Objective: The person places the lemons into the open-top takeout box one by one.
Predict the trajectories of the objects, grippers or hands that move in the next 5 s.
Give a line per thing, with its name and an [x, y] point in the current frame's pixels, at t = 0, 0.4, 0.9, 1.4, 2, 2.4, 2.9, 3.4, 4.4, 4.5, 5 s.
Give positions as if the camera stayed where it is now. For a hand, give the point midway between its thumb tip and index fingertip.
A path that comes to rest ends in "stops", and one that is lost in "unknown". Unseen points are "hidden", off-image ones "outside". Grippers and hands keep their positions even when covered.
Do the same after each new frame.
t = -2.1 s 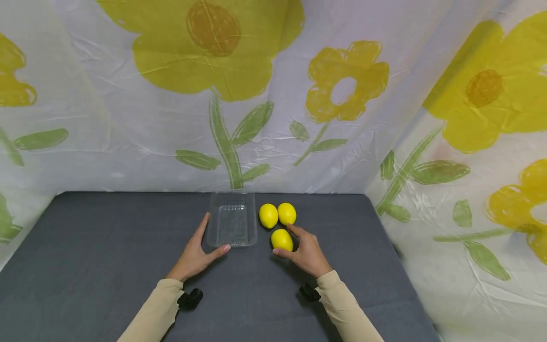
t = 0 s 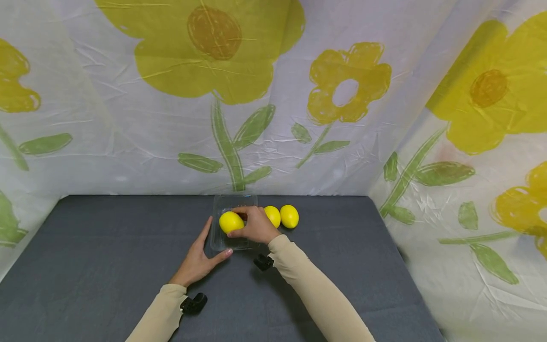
yellow lemon: [231, 223] [228, 230] [228, 233] [229, 235] stops
right hand: [225, 222] [222, 231] [221, 234] [221, 231] [252, 211] [283, 203] [291, 207] [289, 210] stops

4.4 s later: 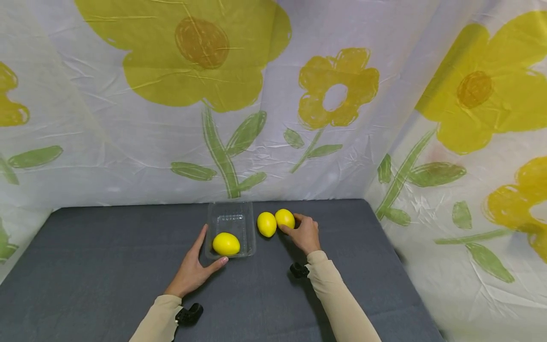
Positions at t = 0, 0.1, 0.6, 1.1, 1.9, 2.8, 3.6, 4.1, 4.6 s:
yellow lemon: [285, 220] [284, 220] [287, 219] [275, 212] [232, 219] [226, 223] stops
right hand: [283, 219] [282, 219] [283, 217] [271, 212] [229, 217] [223, 221] [221, 222] [222, 218] [227, 214]

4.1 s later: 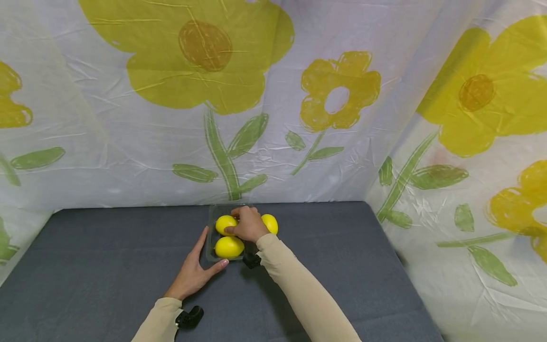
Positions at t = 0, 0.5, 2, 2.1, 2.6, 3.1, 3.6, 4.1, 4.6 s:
yellow lemon: [269, 225] [269, 225] [269, 225] [269, 225] [269, 226] [269, 222] [248, 221] [239, 226] [238, 228]
right hand: [224, 220] [228, 216] [266, 221] [265, 221] [263, 222] [263, 217] [245, 218] [234, 223] [233, 226]

